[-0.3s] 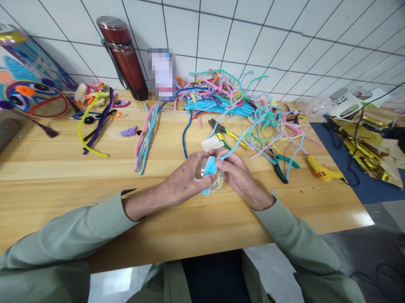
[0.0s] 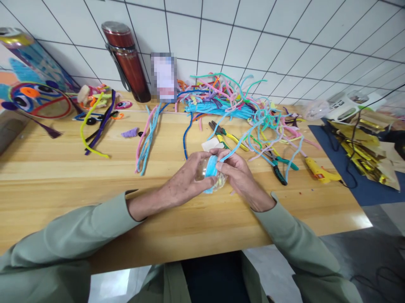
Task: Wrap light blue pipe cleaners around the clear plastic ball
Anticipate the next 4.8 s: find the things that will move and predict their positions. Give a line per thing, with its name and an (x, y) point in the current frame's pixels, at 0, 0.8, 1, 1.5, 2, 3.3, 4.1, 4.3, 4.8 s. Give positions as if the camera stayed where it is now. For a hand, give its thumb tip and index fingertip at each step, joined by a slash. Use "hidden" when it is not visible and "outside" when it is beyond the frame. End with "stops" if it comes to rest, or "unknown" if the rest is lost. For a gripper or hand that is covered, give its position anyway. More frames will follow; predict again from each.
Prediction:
long light blue pipe cleaner: (240, 142) (236, 142) (236, 142) (235, 140) (250, 144) (223, 130) (223, 138) stops
yellow hot glue gun: (320, 172) (320, 172) (320, 172) (320, 172) (320, 172) (321, 170) (392, 177) (318, 181) (242, 170)
left hand: (216, 178)/(216, 158) (216, 177)/(213, 160) (217, 177)/(214, 161) (213, 174)/(209, 160) (211, 178)/(207, 156) (202, 161)/(199, 151) (205, 173)/(200, 160) stops
right hand: (214, 165)/(219, 163) (215, 161)/(218, 162) (215, 161)/(218, 162) (218, 158)/(214, 156) (238, 155)/(229, 162) (325, 172)/(320, 165) (348, 175)/(346, 174) (291, 181)/(290, 172) (235, 180)/(237, 180)

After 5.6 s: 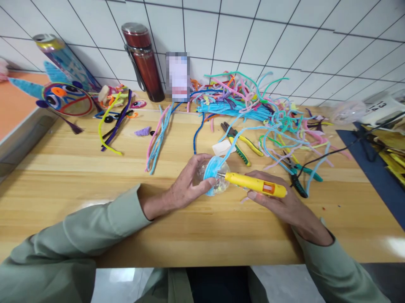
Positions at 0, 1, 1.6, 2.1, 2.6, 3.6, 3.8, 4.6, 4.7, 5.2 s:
yellow hot glue gun: (255, 184) (255, 185) (255, 185) (255, 184) (255, 184) (254, 186) (254, 185) (254, 185) (255, 183) (341, 182)
right hand: (245, 192)/(245, 192) (245, 192)/(248, 193) (244, 192)/(248, 194) (245, 190)/(248, 192) (244, 191)/(247, 193) (244, 191)/(247, 193) (243, 191)/(247, 193) (245, 191)/(248, 193) (244, 191)/(248, 193) (312, 189)/(312, 185)

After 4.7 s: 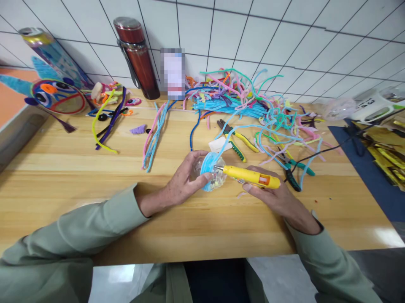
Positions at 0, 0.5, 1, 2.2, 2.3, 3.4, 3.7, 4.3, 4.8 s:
long light blue pipe cleaner: (228, 137) (229, 134) (231, 132) (244, 147) (245, 147) (239, 146) (239, 145) (238, 145) (244, 149)
yellow hot glue gun: (251, 177) (332, 175) (339, 178) (328, 183) stops
left hand: (212, 175)/(209, 156) (209, 172)/(203, 156) (209, 172)/(203, 155) (214, 184)/(215, 159) (214, 184)/(216, 159) (215, 187)/(216, 162) stops
right hand: (241, 186)/(244, 188) (306, 183)/(306, 179) (347, 191)/(340, 175) (220, 168)/(222, 169) (221, 168)/(222, 169) (216, 171)/(222, 170) (215, 172)/(221, 170) (217, 170)/(220, 169) (221, 172)/(221, 175)

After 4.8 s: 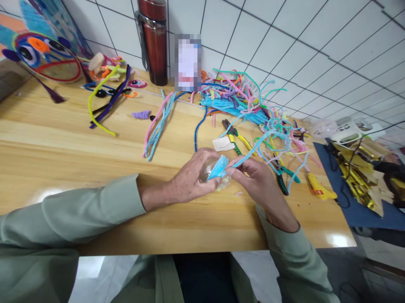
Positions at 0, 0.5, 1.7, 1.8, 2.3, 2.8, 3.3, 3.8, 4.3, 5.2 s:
clear plastic ball with blue wrapping: (216, 172) (216, 171) (215, 171) (215, 171) (215, 171) (215, 171) (215, 171) (216, 172) (220, 170) (227, 164)
long light blue pipe cleaner: (252, 150) (252, 151) (247, 147) (247, 147) (242, 144) (244, 147) (240, 145) (241, 142) (246, 142) (254, 139)
left hand: (219, 180)/(222, 159) (219, 180)/(221, 159) (219, 181)/(222, 159) (219, 181)/(222, 159) (219, 181)/(223, 159) (219, 179)/(222, 158) (219, 179)/(223, 159) (220, 184)/(225, 158) (222, 184)/(227, 153) (233, 171)/(225, 149)
right hand: (227, 169)/(226, 172) (228, 170)/(225, 171) (226, 170)/(228, 168) (225, 170)/(228, 167) (223, 169)/(222, 157) (222, 169)/(226, 162) (220, 166)/(225, 161) (222, 164)/(225, 159) (228, 164)/(229, 159) (240, 156)/(236, 154)

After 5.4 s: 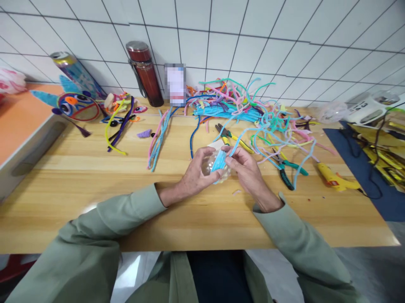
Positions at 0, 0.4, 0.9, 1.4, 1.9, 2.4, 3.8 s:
left hand: (221, 172)/(214, 152) (221, 175)/(215, 153) (221, 174)/(215, 154) (221, 175)/(216, 154) (221, 178)/(218, 155) (221, 187)/(218, 154) (219, 181)/(219, 156)
right hand: (224, 158)/(224, 156) (225, 157)/(223, 155) (225, 159)/(222, 153) (224, 159)/(222, 152) (223, 161)/(223, 155) (224, 166)/(226, 165) (225, 162)/(220, 152)

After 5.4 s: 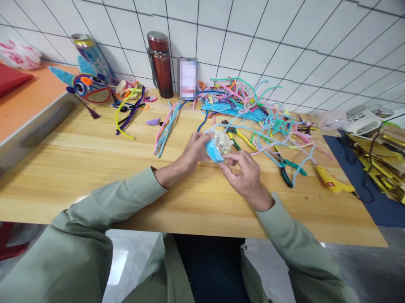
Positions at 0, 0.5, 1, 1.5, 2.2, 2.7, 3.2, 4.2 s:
clear plastic ball with blue wrapping: (218, 147) (219, 148) (219, 147) (220, 148) (211, 143) (210, 144) (217, 146) (220, 149)
long light blue pipe cleaner: (227, 125) (229, 126) (229, 126) (231, 126) (228, 119) (229, 119) (246, 124) (244, 120)
right hand: (219, 163)/(219, 161) (219, 161)/(219, 159) (219, 161)/(218, 159) (218, 161)/(217, 159) (217, 169)/(213, 155) (217, 169)/(211, 154) (228, 154)/(232, 147) (221, 159)/(227, 143)

